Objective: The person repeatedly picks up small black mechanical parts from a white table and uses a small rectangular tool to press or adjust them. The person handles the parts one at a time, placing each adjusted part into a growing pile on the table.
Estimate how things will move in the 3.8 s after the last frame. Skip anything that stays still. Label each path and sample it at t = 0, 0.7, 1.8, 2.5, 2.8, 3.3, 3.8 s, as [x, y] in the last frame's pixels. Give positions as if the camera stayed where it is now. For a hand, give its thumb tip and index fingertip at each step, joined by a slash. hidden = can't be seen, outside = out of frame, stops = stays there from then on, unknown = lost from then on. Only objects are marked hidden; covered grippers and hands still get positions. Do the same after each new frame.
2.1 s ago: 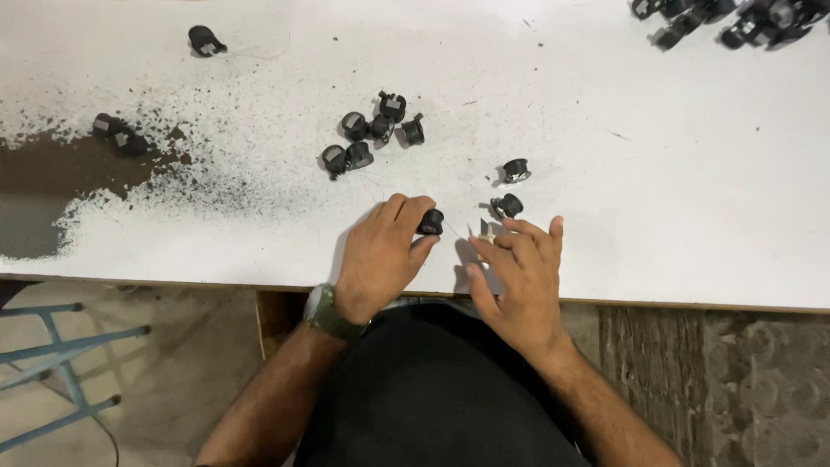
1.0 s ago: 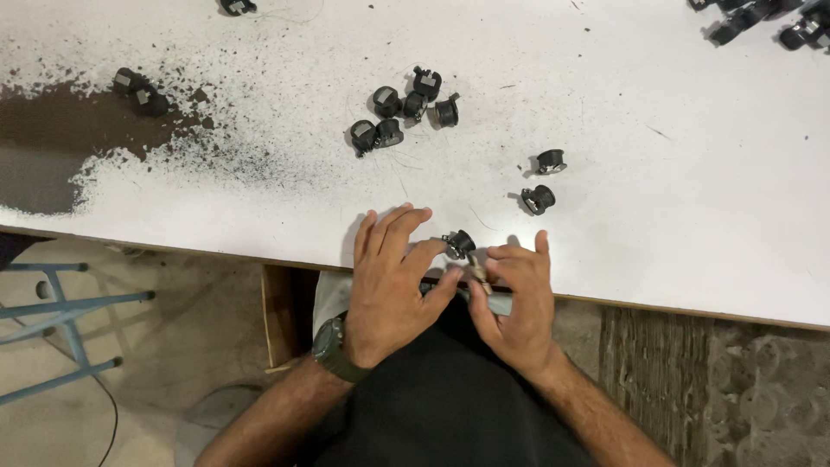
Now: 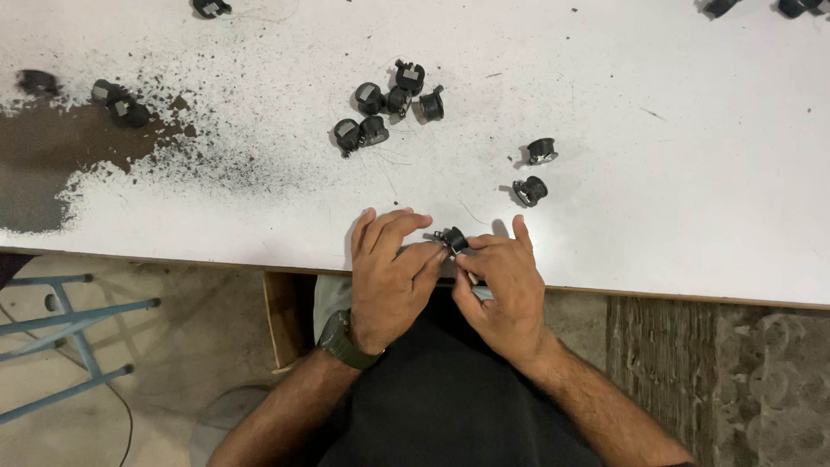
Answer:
small rectangular blade tool: [472, 276] [459, 264] [477, 225] [472, 225] [474, 223] [466, 277] [463, 264]
right hand: [462, 270]/[461, 260] [460, 271]/[459, 267] [452, 263]/[465, 236] [454, 268]/[461, 240] [453, 265]/[462, 236] [460, 275]/[462, 265] [464, 274]/[463, 266]

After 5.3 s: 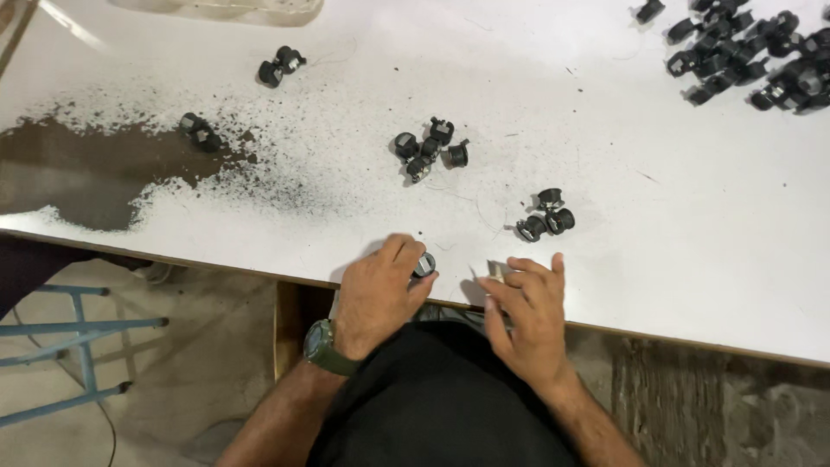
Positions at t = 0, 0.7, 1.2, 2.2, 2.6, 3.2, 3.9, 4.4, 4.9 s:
small rectangular blade tool: [494, 271] [481, 261] [485, 264] [483, 267] [481, 309] [471, 303] [468, 300] [465, 297] [485, 257]
small black mechanical part: [423, 265] [462, 282] [463, 280] stops
left hand: [437, 279]/[420, 253] [452, 287]/[451, 278] [426, 302]/[432, 279] [437, 298]/[436, 295] [449, 301]/[445, 284] [447, 298]/[446, 291] [444, 294]/[443, 290] [442, 296]/[446, 290] [431, 287]/[434, 267]
right hand: [489, 300]/[482, 281] [460, 300]/[469, 274] [458, 298]/[475, 277] [457, 299]/[475, 277] [473, 314]/[483, 300] [468, 309]/[471, 299] [467, 312]/[472, 305] [464, 307]/[459, 299] [458, 298]/[471, 266]

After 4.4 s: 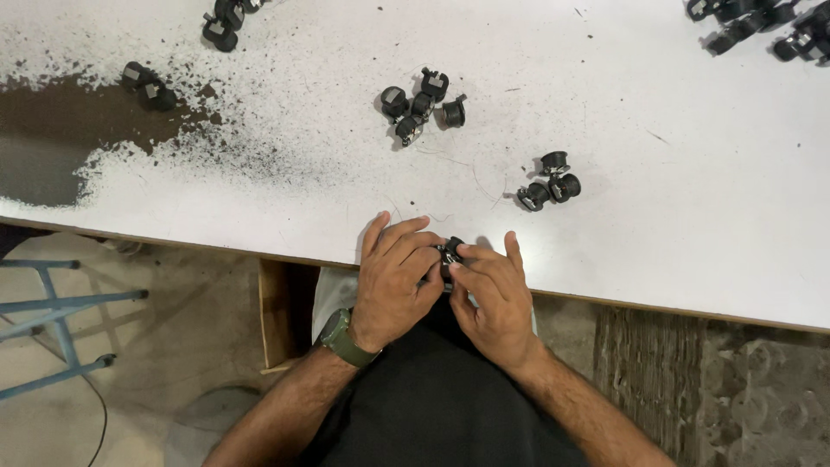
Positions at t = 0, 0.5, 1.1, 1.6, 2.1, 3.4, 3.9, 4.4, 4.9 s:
small rectangular blade tool: [459, 267] [480, 226] [471, 227] [472, 231] [470, 285] [538, 217] [477, 218] [476, 228] [480, 230]
small black mechanical part: [453, 250] [454, 248] [451, 251] [449, 256] [458, 256] [541, 193] stops
small black mechanical part: [453, 113] [453, 113] [453, 113] [453, 113] [453, 113] [456, 105] [447, 251] [457, 249] [460, 248]
left hand: [435, 267]/[440, 260] [424, 258]/[427, 237] [428, 270]/[431, 259] [423, 258]/[420, 256] [438, 264]/[434, 260] [472, 111]/[440, 106] [438, 262]/[444, 233] [426, 281]/[430, 262] [438, 262]/[437, 251]
right hand: [458, 277]/[453, 270] [452, 268]/[466, 235] [446, 265]/[458, 238] [446, 269]/[455, 241] [463, 283]/[466, 271] [529, 220]/[532, 206] [453, 268]/[462, 234] [454, 265]/[469, 245] [455, 264]/[471, 247]

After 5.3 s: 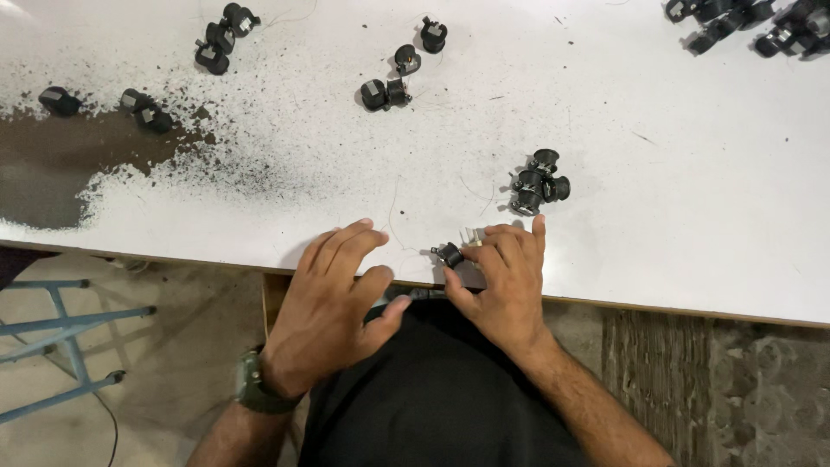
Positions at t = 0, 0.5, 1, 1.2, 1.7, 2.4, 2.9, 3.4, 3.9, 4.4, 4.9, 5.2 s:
small rectangular blade tool: [473, 237] [486, 251] [469, 283] [465, 282] [465, 286] [457, 273] [472, 226] [462, 235] [463, 236] [468, 233] [474, 233] [468, 290]
left hand: [397, 307]/[381, 286] [436, 276]/[429, 258] [435, 273]/[436, 262] [433, 270]/[435, 264] [434, 269]/[434, 264] [431, 268]/[437, 262] [420, 260]/[421, 249] [424, 274]/[423, 261] [414, 261]/[412, 253] [426, 259]/[429, 250] [427, 261]/[425, 261] [433, 268]/[431, 266]
right hand: [448, 272]/[465, 255] [473, 274]/[474, 263] [458, 282]/[462, 270] [458, 284]/[460, 273] [458, 283]/[458, 274] [454, 277]/[450, 269] [447, 265]/[460, 236] [438, 272]/[450, 245] [440, 275]/[453, 249] [446, 274]/[458, 246] [453, 277]/[462, 247] [460, 292]/[463, 277]

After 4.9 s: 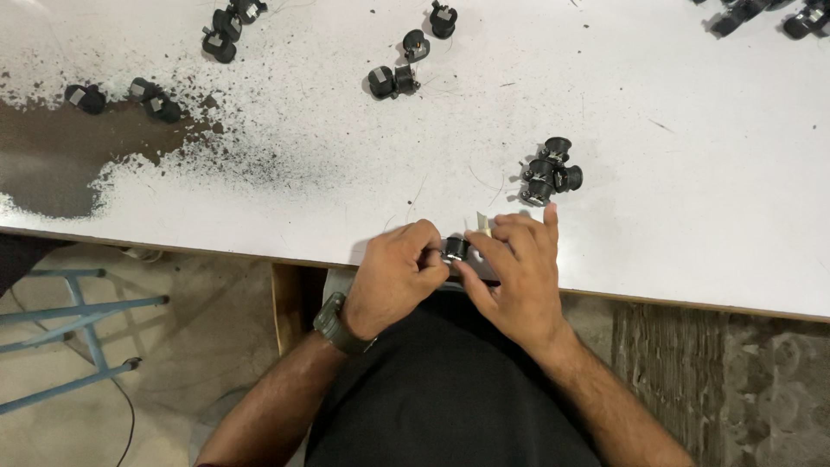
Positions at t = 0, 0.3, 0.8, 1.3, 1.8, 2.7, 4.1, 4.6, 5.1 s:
small rectangular blade tool: [484, 224] [477, 281] [474, 284] [468, 277] [543, 220] [486, 208] [492, 227] [485, 271] [477, 267]
small black mechanical part: [455, 248] [459, 252] [459, 251] [460, 252] [526, 200] stops
small black mechanical part: [381, 80] [381, 80] [381, 80] [381, 80] [381, 80] [464, 237] [471, 243] stops
left hand: [436, 252]/[434, 252] [442, 260]/[439, 257] [442, 260]/[441, 256] [442, 261]/[443, 258] [396, 89]/[370, 57] [444, 240]/[467, 211] [454, 265]/[456, 253] stops
right hand: [462, 268]/[471, 238] [468, 284]/[472, 268] [468, 285]/[470, 273] [468, 282]/[466, 272] [539, 222]/[541, 208] [465, 254]/[474, 222] [467, 264]/[489, 242] [476, 277]/[488, 265] [472, 275]/[479, 266]

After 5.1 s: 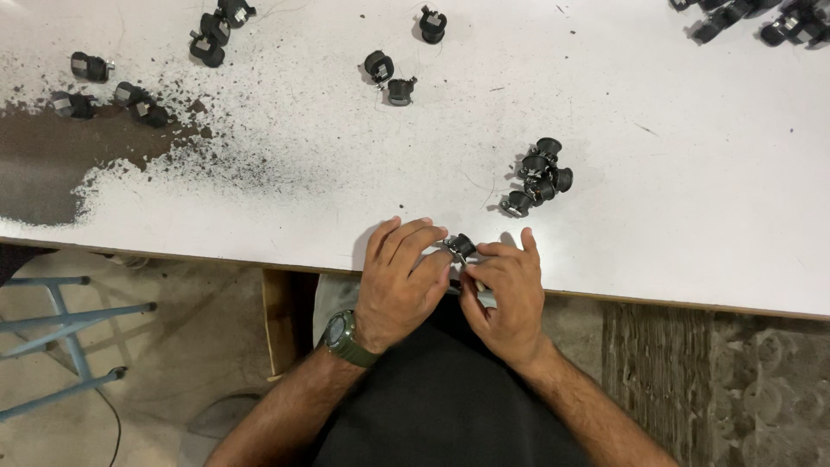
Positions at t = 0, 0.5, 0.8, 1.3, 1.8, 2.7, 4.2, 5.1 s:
small rectangular blade tool: [468, 270] [463, 268] [464, 268] [463, 278] [462, 268] [475, 232] [466, 275] [514, 234]
small black mechanical part: [460, 246] [458, 247] [458, 248] [454, 247] [457, 250] [452, 252] [456, 254] [512, 206]
small black mechanical part: [401, 91] [401, 91] [401, 91] [401, 91] [401, 91] [401, 91] [401, 91] [423, 172]
left hand: [444, 264]/[445, 256] [442, 265]/[443, 260] [452, 269]/[452, 263] [441, 263]/[442, 255] [442, 264]/[443, 258] [428, 263]/[428, 252] [441, 268]/[433, 268] [414, 179]/[434, 152]
right hand: [464, 278]/[470, 269] [463, 278]/[467, 271] [459, 283]/[467, 272] [461, 283]/[465, 282] [462, 279]/[459, 275] [452, 270]/[463, 245] [466, 283]/[465, 275] [516, 252]/[505, 239]

